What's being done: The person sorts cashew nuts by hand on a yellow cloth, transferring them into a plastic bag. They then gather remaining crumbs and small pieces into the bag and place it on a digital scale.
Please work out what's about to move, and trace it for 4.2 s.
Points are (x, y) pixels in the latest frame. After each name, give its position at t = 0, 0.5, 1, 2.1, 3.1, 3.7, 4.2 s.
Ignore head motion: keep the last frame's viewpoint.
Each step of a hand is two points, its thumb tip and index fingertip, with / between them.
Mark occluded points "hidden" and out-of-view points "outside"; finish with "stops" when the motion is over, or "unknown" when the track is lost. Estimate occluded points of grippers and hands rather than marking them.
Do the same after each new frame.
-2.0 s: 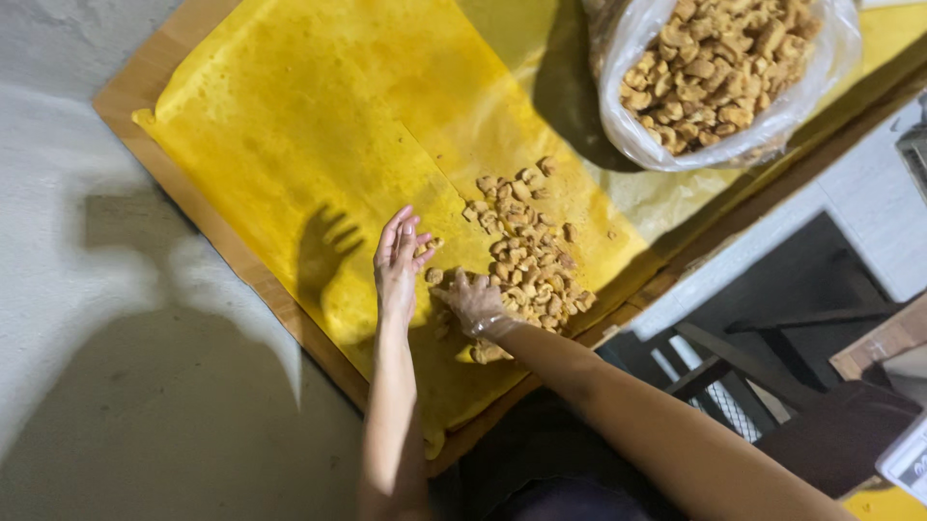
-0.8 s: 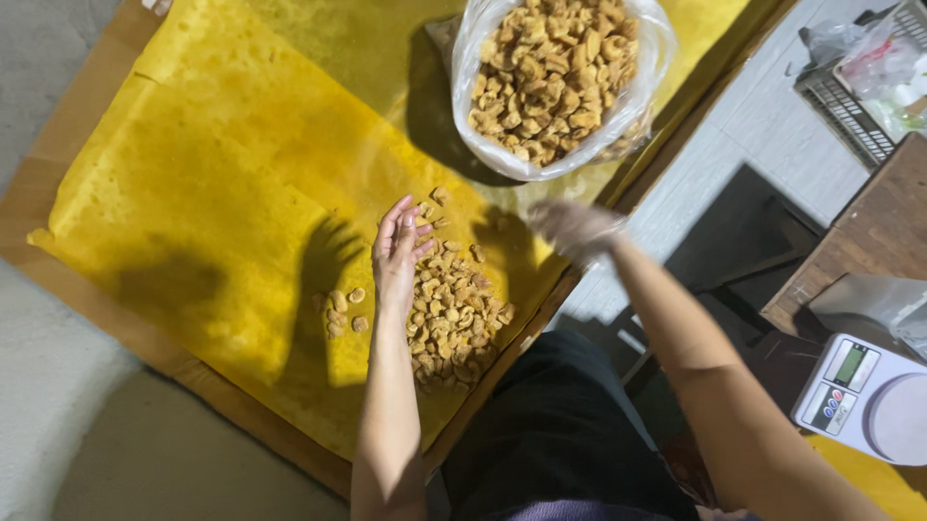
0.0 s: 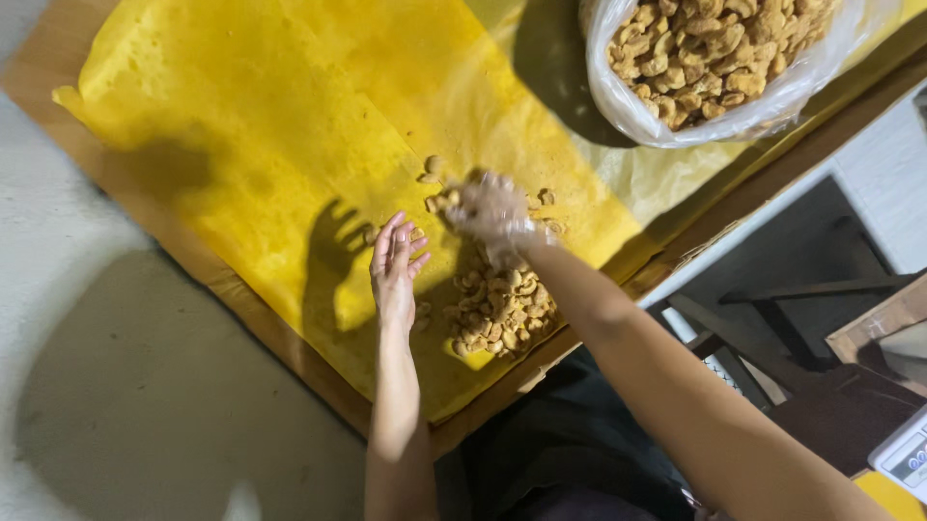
clear plastic bag of cashews: (721, 61) (721, 61) (721, 61) (721, 61) (721, 61) (721, 61) (666, 41)
bunch of loose cashews: (497, 289) (475, 293) (475, 296) (480, 283) (486, 275) (512, 290) (512, 290)
left hand: (401, 236)/(400, 218) (354, 259)/(356, 237) (330, 274)/(333, 251) (424, 294)/(413, 283) (462, 248)/(466, 241) outside (562, 15)/outside
right hand: (436, 219)/(446, 190) (392, 182)/(403, 143) (378, 271)/(364, 238) (485, 303)/(506, 258) (494, 246)/(492, 230) outside (757, 67)/(746, 75)

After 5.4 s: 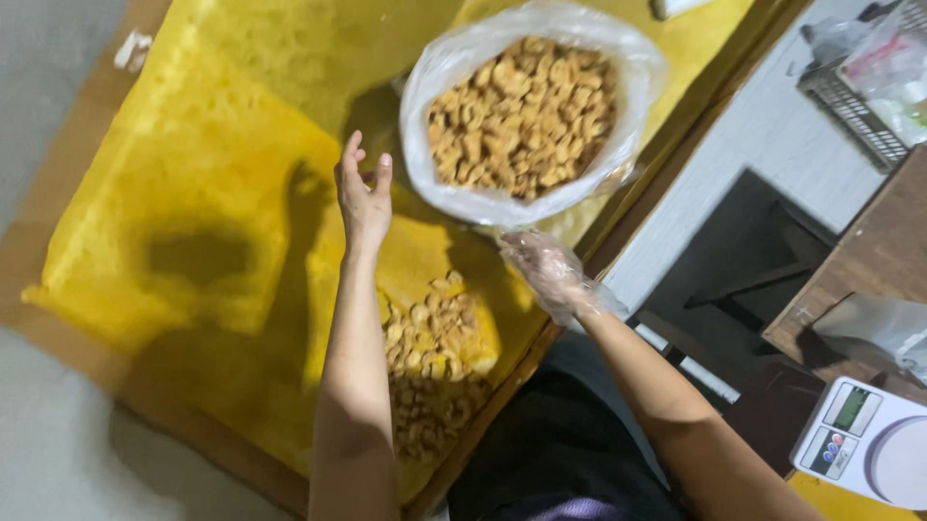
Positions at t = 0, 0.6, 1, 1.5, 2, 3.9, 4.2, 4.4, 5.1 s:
bunch of loose cashews: (430, 362) (403, 384) (399, 399) (403, 406) (406, 407) (389, 392) (389, 392) (379, 394) (392, 398)
left hand: (385, 164)/(355, 140) (331, 326)/(314, 309) (328, 366)/(313, 351) (326, 380)/(314, 364) (331, 390)/(321, 377) (350, 364)/(349, 348) (347, 356)/(345, 342) (338, 372)/(328, 365) (386, 360)/(389, 352)
right hand: (513, 249)/(513, 233) (402, 399)/(393, 360) (365, 367)/(357, 314) (356, 364)/(349, 313) (351, 432)/(328, 406) (570, 135)/(550, 127) (549, 147)/(564, 119) (421, 327)/(424, 303) (380, 350)/(373, 352)

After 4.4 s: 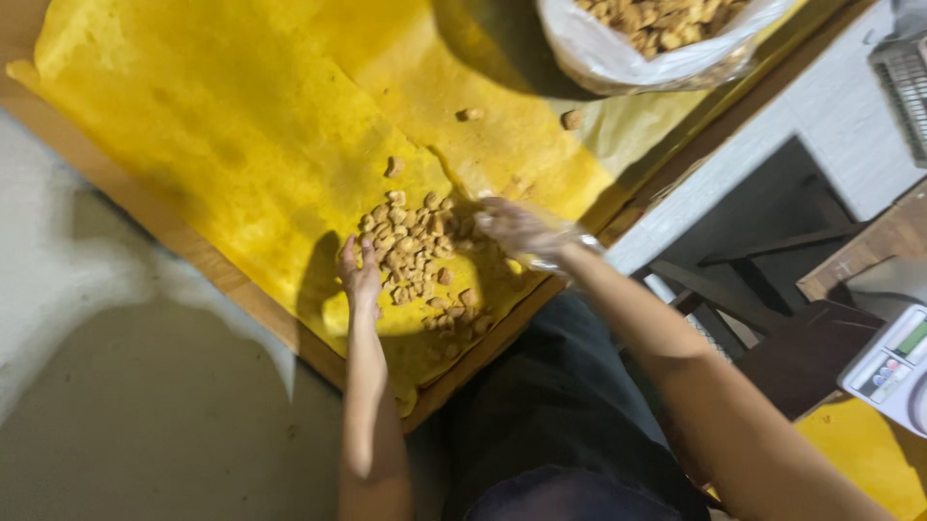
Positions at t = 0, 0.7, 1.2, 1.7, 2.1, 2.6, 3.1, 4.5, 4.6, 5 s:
bunch of loose cashews: (420, 260) (426, 274) (425, 274) (425, 274) (425, 274) (425, 274) (419, 252) (453, 292) (453, 292) (441, 291)
left hand: (368, 241)/(353, 237) (425, 234)/(423, 232) (348, 248)/(350, 235) (366, 219)/(367, 207) (337, 233)/(334, 223) (359, 236)/(345, 233) (400, 221)/(394, 220) (431, 179)/(437, 168) (428, 192)/(433, 182) (397, 244)/(395, 235)
right hand: (482, 193)/(485, 173) (428, 216)/(411, 224) (534, 156)/(519, 168) outside (548, 118)/(557, 93) (409, 154)/(403, 159) (410, 198)/(402, 208) (543, 193)/(530, 178) (518, 235)/(501, 208) (510, 289)/(494, 275)

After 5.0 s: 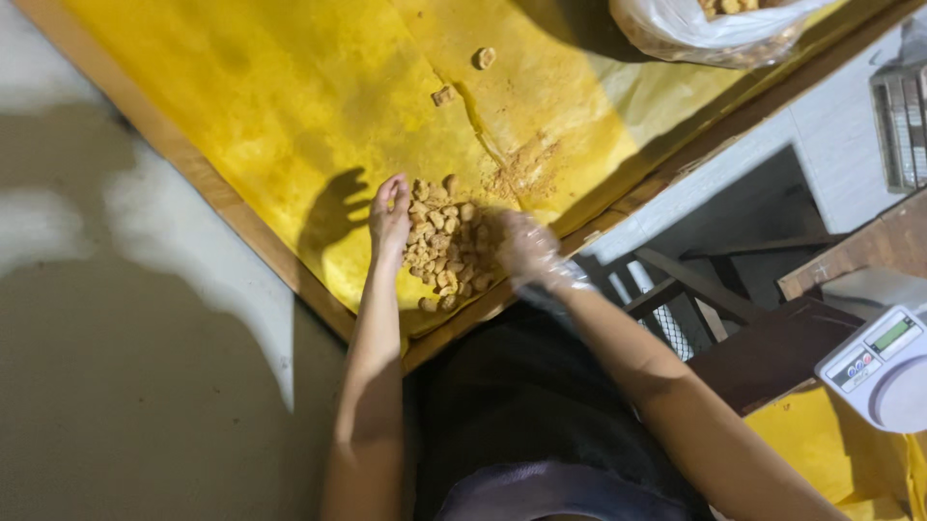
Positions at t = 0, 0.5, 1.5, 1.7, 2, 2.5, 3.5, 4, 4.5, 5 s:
bunch of loose cashews: (446, 243) (436, 230) (445, 238) (445, 238) (445, 238) (440, 249) (557, 148) (456, 206) (433, 191) (458, 189)
left hand: (403, 190)/(400, 180) (417, 219)/(402, 211) (420, 177)/(421, 168) (424, 168)/(425, 159) (418, 170)/(416, 163) (418, 264)/(398, 267) (433, 131)/(445, 118) (448, 124)/(460, 115) (390, 181)/(379, 180) (441, 163)/(441, 158)
right hand: (512, 252)/(497, 236) (450, 212)/(444, 207) (704, 52)/(663, 51) outside (666, 65)/(648, 63) (476, 241)/(475, 225) (591, 107)/(565, 106) outside (460, 139)/(456, 122) (459, 139)/(437, 154)

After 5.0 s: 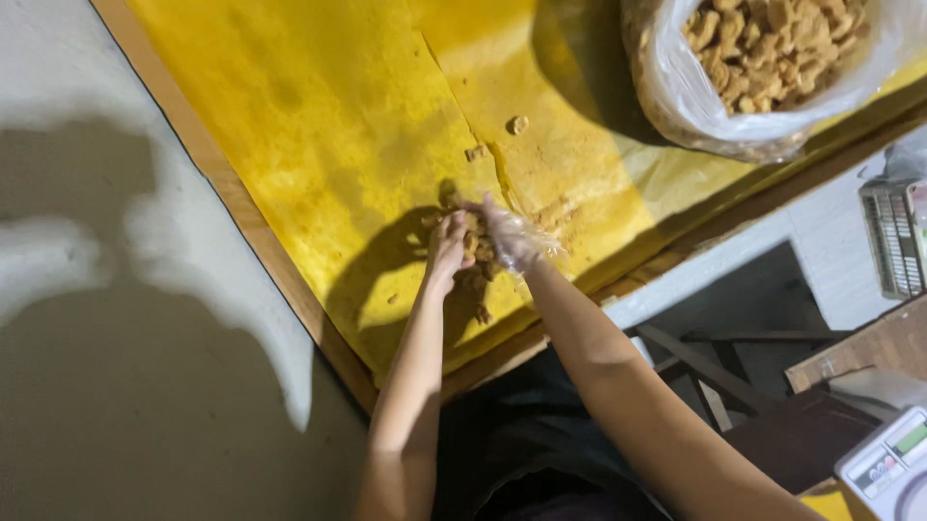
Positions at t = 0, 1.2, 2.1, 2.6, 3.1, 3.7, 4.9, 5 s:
bunch of loose cashews: (475, 243) (471, 257) (474, 258) (481, 276) (502, 274) (593, 249) (473, 270) (470, 266)
left hand: (461, 217)/(460, 213) (456, 232)/(454, 220) (457, 231)/(448, 200) (463, 296)/(458, 255) (513, 288)/(506, 254) (455, 264)/(451, 249) (429, 320)/(422, 303) (435, 312)/(429, 296)
right hand: (483, 196)/(458, 209) (813, 95)/(765, 108) (472, 194)/(460, 182) (527, 266)/(492, 226) (521, 231)/(493, 235) (609, 217)/(596, 215) (487, 243)/(477, 227) (482, 247)/(470, 231)

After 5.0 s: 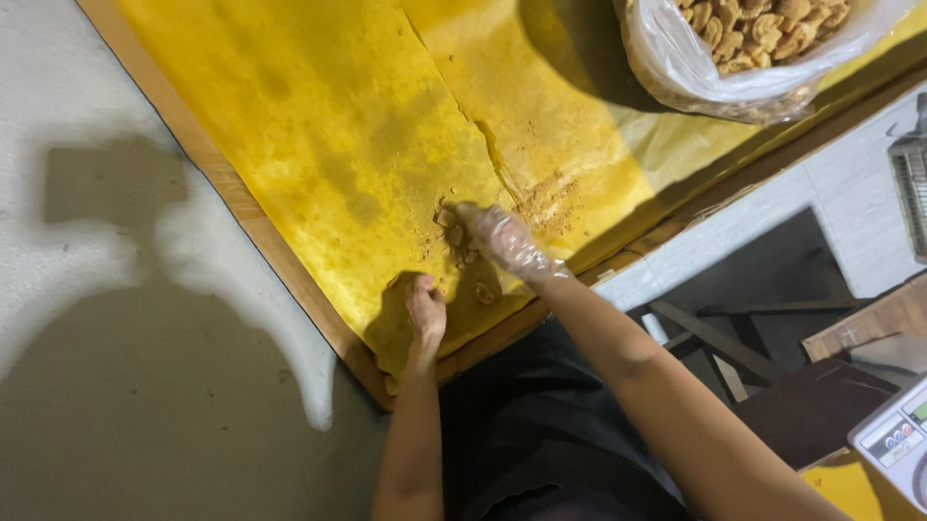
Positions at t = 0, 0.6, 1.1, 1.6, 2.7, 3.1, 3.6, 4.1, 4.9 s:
bunch of loose cashews: (463, 243) (472, 265) (526, 253) (545, 237) (541, 218) (559, 206) hidden hidden hidden
left hand: (435, 291)/(428, 276) (437, 228)/(447, 214) (463, 264)/(473, 243) (470, 252)/(469, 228) (462, 229)/(463, 199) (499, 191)/(498, 192) (523, 181)/(516, 147) (444, 233)/(431, 215) (421, 236)/(408, 217)
right hand: (476, 223)/(463, 208) (484, 272)/(478, 264) (512, 248)/(512, 251) (550, 217)/(543, 219) (560, 195)/(541, 196) (574, 194)/(567, 195) (813, 50)/(783, 63) (568, 217)/(593, 160) (513, 186)/(512, 170)

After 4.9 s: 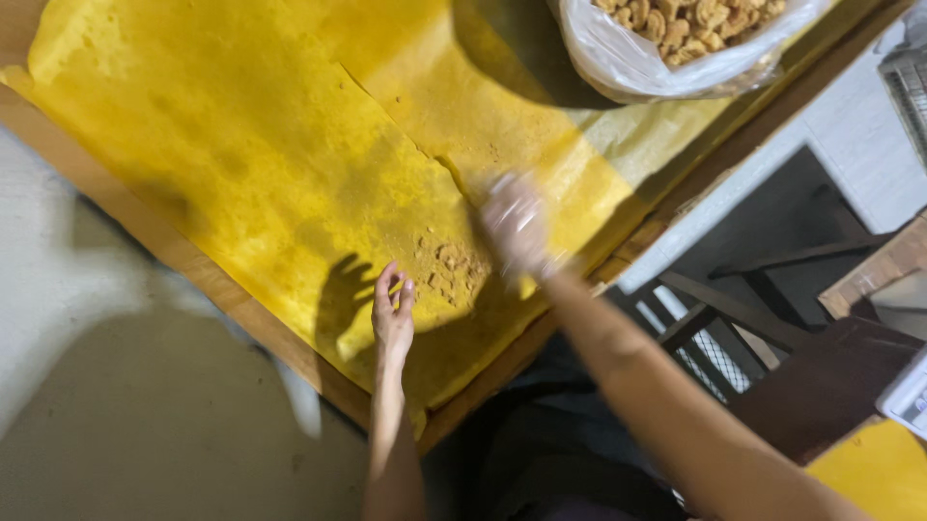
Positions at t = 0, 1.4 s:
yellow sheet: (500, 116) (532, 147)
left hand: (409, 285)/(393, 267) (515, 214)/(521, 204)
right hand: (490, 214)/(486, 197) (542, 292)/(532, 272)

